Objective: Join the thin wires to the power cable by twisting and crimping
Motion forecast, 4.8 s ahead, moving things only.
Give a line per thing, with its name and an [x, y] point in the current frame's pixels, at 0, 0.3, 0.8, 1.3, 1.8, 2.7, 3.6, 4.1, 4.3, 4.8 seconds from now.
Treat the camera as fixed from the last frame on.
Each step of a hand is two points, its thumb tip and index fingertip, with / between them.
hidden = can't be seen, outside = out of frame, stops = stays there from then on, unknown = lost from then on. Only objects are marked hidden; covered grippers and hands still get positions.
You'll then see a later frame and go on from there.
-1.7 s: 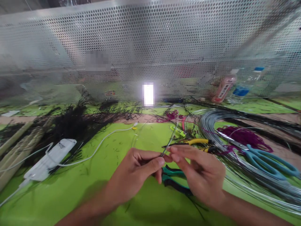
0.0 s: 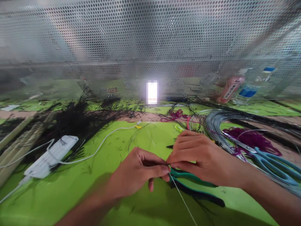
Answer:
wire hoop: [153, 146] [151, 146] [158, 145] [158, 146] [161, 137] [160, 134] [155, 137] [153, 139] stops
thin binding wire: [170, 173] [168, 175] [170, 176] [169, 160] [156, 146] [148, 145] [168, 172] [162, 168] [158, 142] [156, 147]
left hand: [174, 171]/[176, 178] [175, 170]/[172, 177] [176, 171]/[174, 180] [169, 168]/[168, 182] [163, 158]/[159, 173] [160, 160]/[157, 177] [157, 152]/[156, 164] [156, 155]/[157, 169] [159, 156]/[157, 168] [154, 157]/[151, 172]
right hand: [170, 166]/[169, 170] [170, 165]/[168, 168] [175, 184]/[173, 188] [169, 159]/[170, 165] [177, 166]/[178, 166] [154, 147]/[141, 138] [172, 159]/[166, 158] [162, 158]/[161, 159] [159, 149]/[162, 156] [162, 158]/[158, 153]

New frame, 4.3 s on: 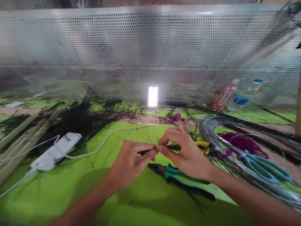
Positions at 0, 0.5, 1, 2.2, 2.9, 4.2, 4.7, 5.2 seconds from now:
wire hoop: [153, 137] [152, 137] [155, 139] [160, 118] [156, 120] stops
thin binding wire: [158, 139] [155, 143] [159, 149] [162, 124] [157, 115] [161, 117] [159, 116] [159, 128]
left hand: [157, 151]/[155, 162] [154, 151]/[151, 165] [158, 153]/[158, 158] [159, 125]/[157, 137] [156, 124]/[151, 137] [159, 126]/[158, 136] [159, 126]/[154, 139] [157, 125]/[158, 133]
right hand: [158, 145]/[160, 151] [160, 153]/[157, 148] [163, 149]/[161, 150] [165, 128]/[165, 128] [165, 127]/[160, 122] [160, 122]/[161, 128] [164, 131]/[162, 123] [165, 127]/[159, 127]

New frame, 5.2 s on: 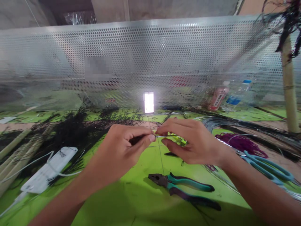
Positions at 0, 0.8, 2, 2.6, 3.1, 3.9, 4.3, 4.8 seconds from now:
wire hoop: [153, 132] [154, 135] [150, 135] [139, 155] [135, 158] [138, 152] stops
thin binding wire: [157, 139] [159, 130] [158, 133] [145, 177] [159, 175] [156, 165] [156, 160] [156, 161]
left hand: [155, 137]/[156, 144] [157, 140]/[155, 149] [155, 141]/[152, 150] [137, 177]/[142, 178] [155, 176]/[158, 172] [154, 167]/[154, 167] [150, 170]/[157, 168] [160, 164]/[157, 172]
right hand: [163, 138]/[157, 138] [157, 137]/[162, 145] [158, 136]/[160, 144] [194, 195]/[190, 178] [214, 165]/[208, 160] [160, 166]/[155, 166] [156, 162]/[158, 170] [157, 159]/[160, 166]

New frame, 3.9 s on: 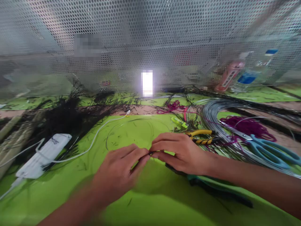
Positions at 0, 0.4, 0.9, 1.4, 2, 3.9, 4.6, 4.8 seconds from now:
wire hoop: [130, 139] [131, 138] [131, 137] [136, 141] [132, 137] [119, 150] stops
thin binding wire: [150, 153] [150, 147] [151, 149] [156, 143] [149, 143] stops
yellow-handled needle-nose pliers: [198, 137] [198, 137] [198, 137] [198, 137] [198, 137] [183, 138] [184, 146] [183, 147]
left hand: [148, 156]/[149, 155] [143, 159]/[151, 156] [155, 153]/[151, 160] [150, 150]/[154, 156] [150, 152]/[141, 145] [153, 157]/[149, 130] [155, 157]/[154, 134] [155, 158]/[154, 134]
right hand: [154, 155]/[149, 154] [150, 150]/[153, 157] [151, 147]/[155, 153] [154, 147]/[165, 155] [149, 146]/[152, 148] [189, 137]/[181, 127] [191, 143]/[180, 133] [190, 145]/[180, 135]

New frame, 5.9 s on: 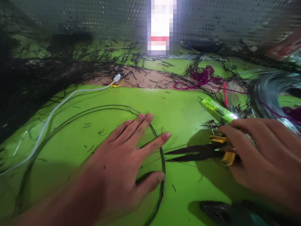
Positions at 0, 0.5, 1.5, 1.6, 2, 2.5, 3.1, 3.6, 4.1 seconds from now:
wire hoop: [92, 171] [92, 171] [87, 171] [84, 168] [82, 171] [89, 165] [89, 175] [94, 166] [94, 165]
thin binding wire: [168, 158] [168, 158] [162, 153] [159, 153] [162, 153] [165, 153] [170, 153] stops
yellow-handled needle-nose pliers: [215, 151] [213, 149] [205, 148] [203, 148] [211, 150] [226, 154] [217, 143] [206, 143] [208, 145]
left hand: [163, 171]/[170, 134] [163, 169]/[169, 134] [160, 173]/[168, 136] [158, 172]/[166, 136] [157, 172]/[161, 137] [155, 155]/[160, 152] [160, 165]/[161, 139] [164, 179]/[166, 127] [168, 178]/[171, 127]
right hand: [236, 152]/[221, 133] [234, 149]/[219, 130] [227, 148]/[213, 140] [222, 148]/[207, 136] [226, 149]/[207, 130] [239, 148]/[220, 129] [236, 145]/[218, 124] [228, 146]/[211, 124] [231, 146]/[216, 125]

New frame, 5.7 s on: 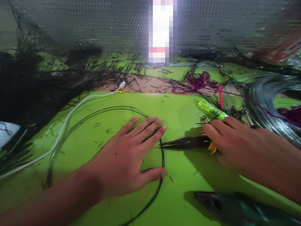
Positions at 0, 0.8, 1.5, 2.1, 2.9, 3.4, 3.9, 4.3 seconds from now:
wire hoop: [105, 164] outside hidden hidden hidden hidden hidden hidden
left hand: [167, 171]/[167, 127] [172, 153]/[169, 151] unknown

